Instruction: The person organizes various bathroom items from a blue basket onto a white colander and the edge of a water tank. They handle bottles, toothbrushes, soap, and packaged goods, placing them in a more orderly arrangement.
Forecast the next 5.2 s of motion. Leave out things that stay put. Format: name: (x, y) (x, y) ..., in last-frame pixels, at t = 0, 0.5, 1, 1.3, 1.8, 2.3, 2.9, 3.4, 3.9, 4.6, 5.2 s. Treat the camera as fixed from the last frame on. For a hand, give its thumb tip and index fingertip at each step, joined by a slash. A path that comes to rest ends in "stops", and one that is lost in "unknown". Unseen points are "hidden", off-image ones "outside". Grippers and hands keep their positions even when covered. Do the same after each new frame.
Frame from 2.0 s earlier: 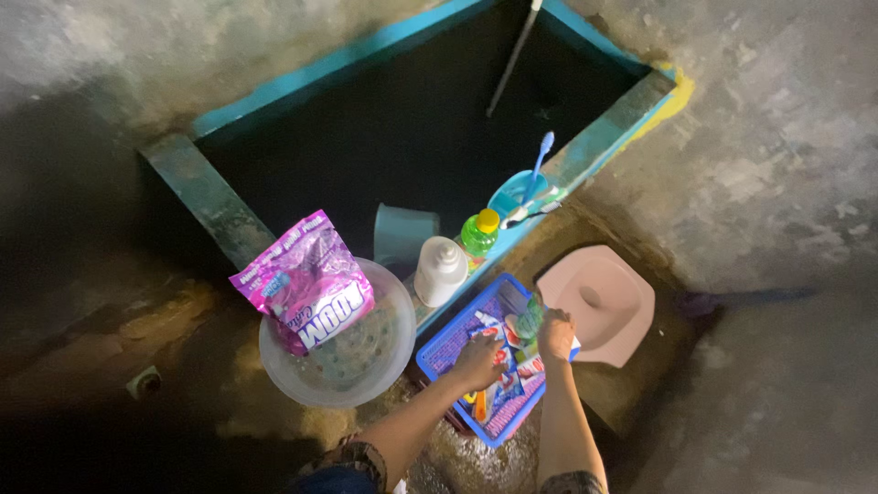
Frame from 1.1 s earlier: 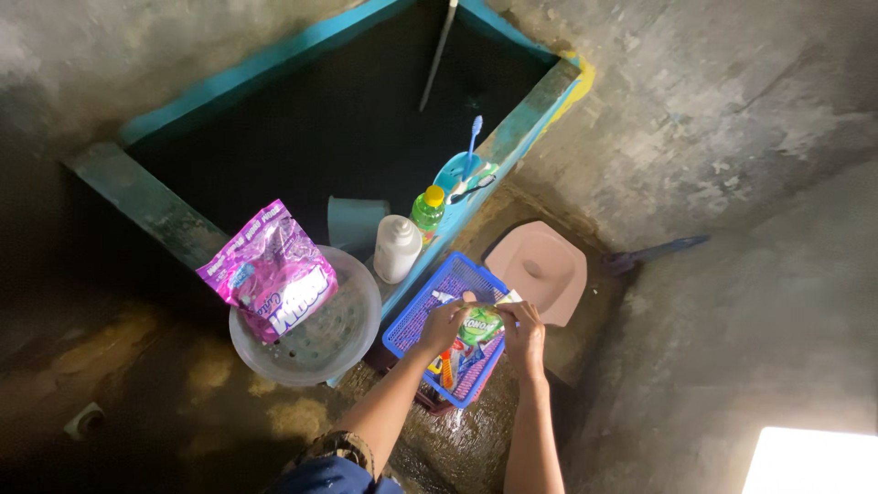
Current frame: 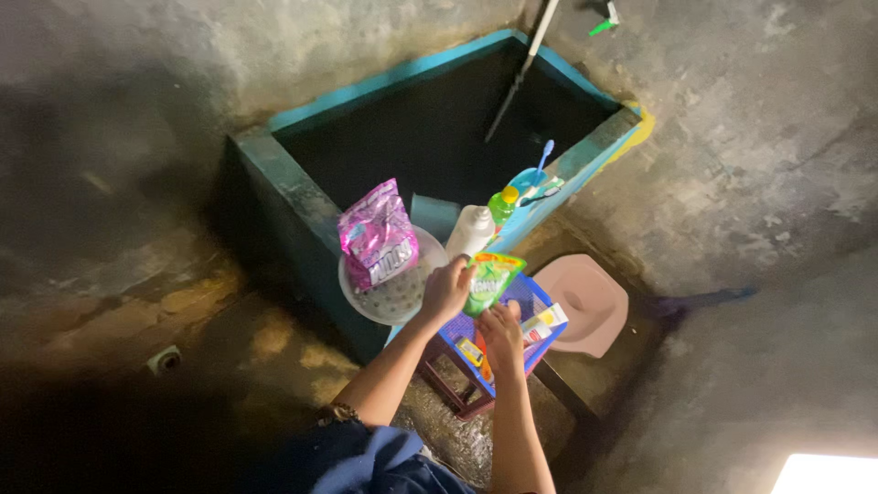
green dish soap pouch: (491, 280) (426, 260) (420, 255) (413, 242) (418, 257) stops
orange comb: (483, 355) (483, 355) (483, 355) (483, 355) (483, 355) (483, 355) (483, 355) (512, 311) (490, 311) (492, 310) (498, 300)
left hand: (474, 267)/(468, 268) (409, 246)/(404, 244) (411, 252)/(399, 234) (423, 246)/(407, 219) (518, 337)/(510, 334) (494, 368)/(489, 349) (491, 366)/(487, 355) (496, 344)/(491, 341) (476, 341)/(478, 339) (478, 339)/(479, 340) (484, 330)/(484, 329)
right hand: (488, 311)/(487, 301) (435, 288)/(446, 272) (426, 296)/(430, 277) (426, 296)/(427, 279) (503, 328)/(499, 322) (487, 368)/(490, 362) (491, 363)/(493, 361) (489, 354)/(496, 349) (499, 357)/(499, 352) (487, 364)/(490, 352) (528, 327)/(531, 312)

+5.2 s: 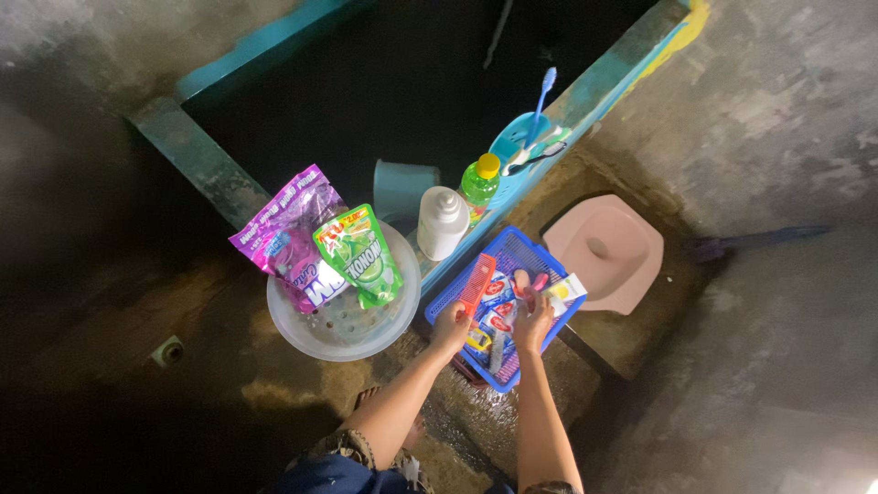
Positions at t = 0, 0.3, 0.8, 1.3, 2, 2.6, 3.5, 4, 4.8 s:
orange comb: (473, 290) (480, 282) (478, 280) (474, 284) (480, 291) (476, 290) (473, 302) (370, 292) (344, 269)
pink toothbrush: (539, 284) (556, 282) (577, 203) (543, 150) (539, 148) (535, 154) stops
left hand: (471, 313)/(472, 311) (476, 310)/(478, 307) (476, 307)/(478, 304) (472, 312)/(476, 308) (477, 317)/(480, 317) (477, 317)/(482, 317) (467, 330)/(471, 325) (375, 286)/(374, 278) (350, 281)/(339, 264)
right hand: (524, 306)/(527, 288) (537, 287)/(542, 283) (571, 202)/(573, 192) (535, 155)/(538, 144) (530, 150)/(538, 153) (536, 162)/(558, 161) (500, 292)/(495, 285) (406, 272)/(406, 261) (369, 275)/(387, 243)

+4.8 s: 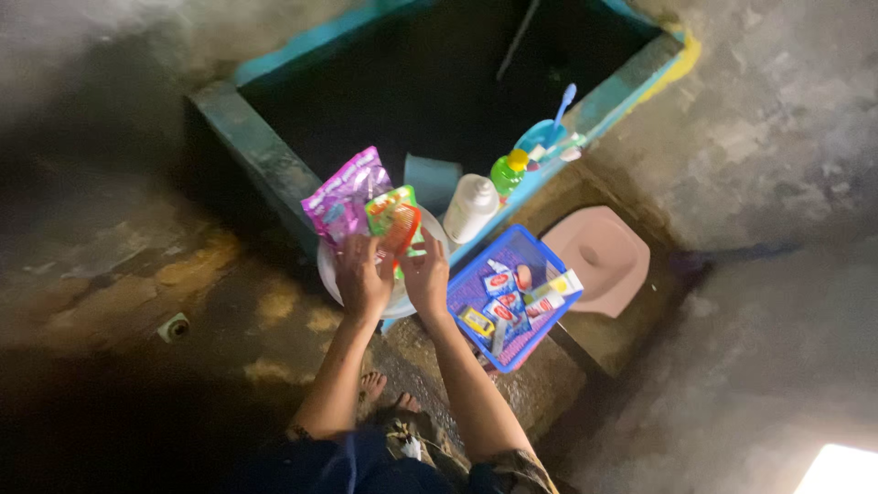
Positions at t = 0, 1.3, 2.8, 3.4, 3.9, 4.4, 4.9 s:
orange comb: (399, 236) (428, 236) stops
yellow wrapped soap bar: (476, 322) (475, 317) (505, 308) (502, 286) (445, 256) (447, 260) (434, 280)
left hand: (388, 256)/(381, 238) (473, 338)/(471, 317) (495, 300)/(491, 292) (479, 283)/(478, 270) (429, 281)/(438, 246) (436, 266)/(435, 246) (512, 315)/(509, 307)
right hand: (402, 253)/(421, 226) (478, 326)/(485, 307) (523, 321)/(533, 304) (517, 288)/(519, 283) (448, 259)/(455, 256) (440, 262)/(448, 248) (492, 290)/(486, 292)

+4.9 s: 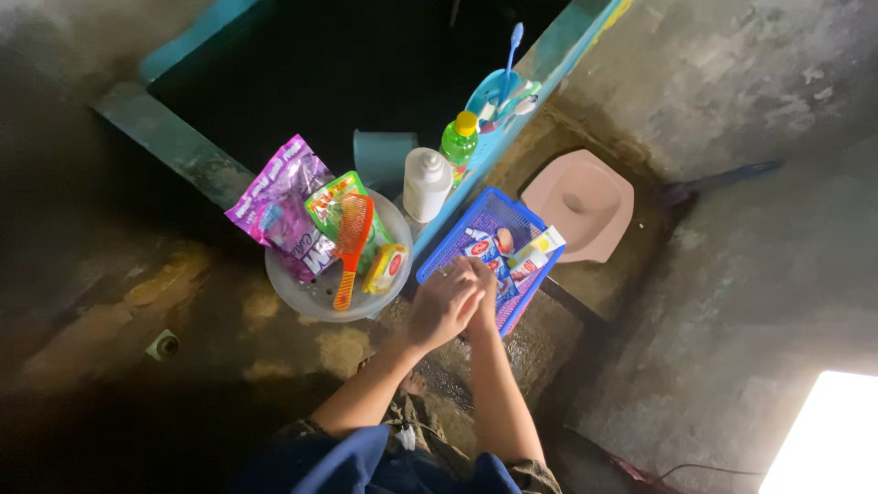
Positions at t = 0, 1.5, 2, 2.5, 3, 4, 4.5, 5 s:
small scrub brush with dark bristles: hidden hidden (489, 274) (485, 275) (447, 261) (358, 299) stops
left hand: (479, 293)/(475, 286) (461, 328)/(462, 295) (490, 280)/(478, 254) (479, 268)/(476, 254) (461, 263)/(460, 259) (445, 273)/(457, 262) (468, 282)/(462, 274) (469, 287)/(463, 279)
right hand: (463, 265)/(458, 267) (468, 299)/(494, 298) (489, 283)/(491, 276) (504, 284)/(500, 270) (465, 274)/(464, 258) (402, 288)/(405, 263) (491, 285)/(497, 281) (490, 290)/(492, 268)

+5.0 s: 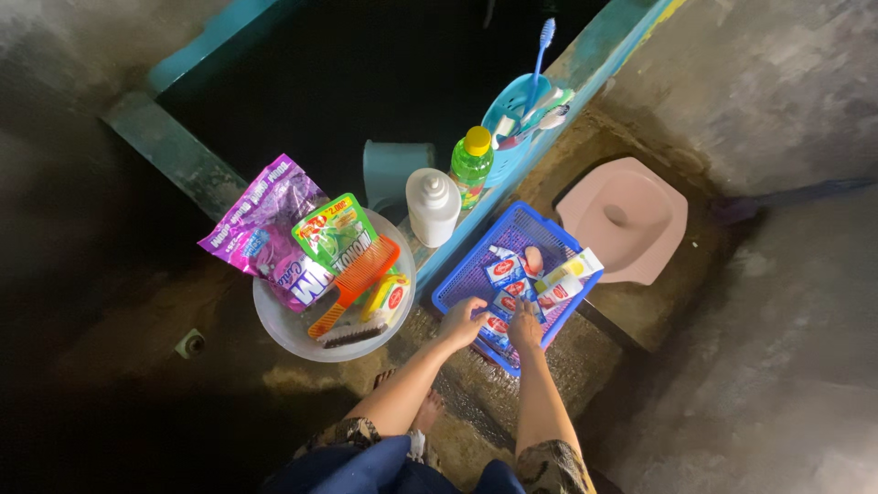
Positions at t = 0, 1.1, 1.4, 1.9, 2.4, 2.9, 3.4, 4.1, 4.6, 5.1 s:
blue strip of two shampoo sachets: (499, 321) (494, 298) (476, 293) (474, 295) (472, 296) (471, 298) (472, 297) (508, 316) (508, 326) (448, 304)
blue strip of three shampoo sachets: (512, 285) (512, 285) (512, 285) (512, 285) (518, 299) (519, 296) (497, 301) (505, 323) (497, 346) (431, 318)
left hand: (489, 313)/(483, 302) (482, 303)/(474, 297) (468, 289)/(458, 277) (463, 293)/(463, 285) (461, 291)/(459, 287) (466, 294)/(463, 287) (469, 291)/(474, 293) (504, 324)/(488, 274) (484, 325)/(475, 311) (427, 300)/(422, 289)
right hand: (514, 315)/(517, 290) (509, 297)/(506, 290) (536, 310)/(541, 300) (535, 314)/(541, 308) (514, 314)/(524, 316) (527, 299)/(534, 290) (511, 324)/(516, 308) (518, 339)/(533, 302) (513, 326)/(521, 313) (474, 310)/(478, 286)

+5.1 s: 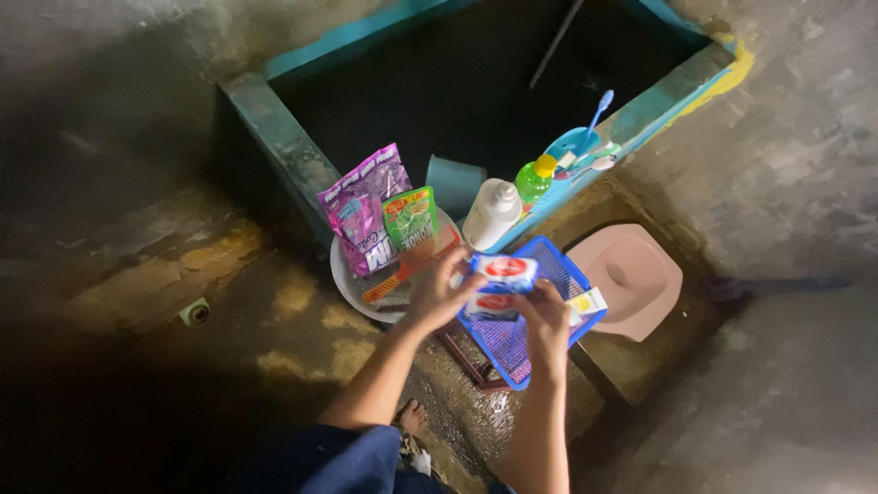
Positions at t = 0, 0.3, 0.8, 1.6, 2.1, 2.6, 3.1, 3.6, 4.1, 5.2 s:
blue strip of two shampoo sachets: (499, 287) (431, 263) (398, 269) (393, 283) stops
blue strip of three shampoo sachets: (501, 281) (431, 257) (397, 260) (378, 256) stops
red and white toothpaste tube: (562, 323) (562, 323) (562, 323) (562, 323) (562, 323) (543, 332) (531, 340) (523, 341) (524, 332) (580, 286)
yellow and white tube: (586, 303) (586, 303) (586, 303) (586, 303) (586, 303) (586, 303) (586, 303) (571, 305) (551, 309) hidden
left hand: (487, 276)/(482, 269) (410, 253)/(406, 245) (379, 254)/(374, 237) (526, 342)/(534, 324) (518, 349)/(518, 331) (516, 347)/(515, 330) (518, 347)/(517, 331) (510, 349)/(510, 334) (512, 340)/(515, 318) (560, 294)/(559, 280)
right hand: (517, 299)/(522, 280) (449, 273)/(455, 254) (418, 276)/(424, 260) (530, 308)/(532, 306) (548, 328)/(573, 308) (541, 334)/(572, 303) (540, 333)/(559, 311) (543, 325)/(538, 316) (534, 333)/(537, 319) (560, 291)/(571, 284)

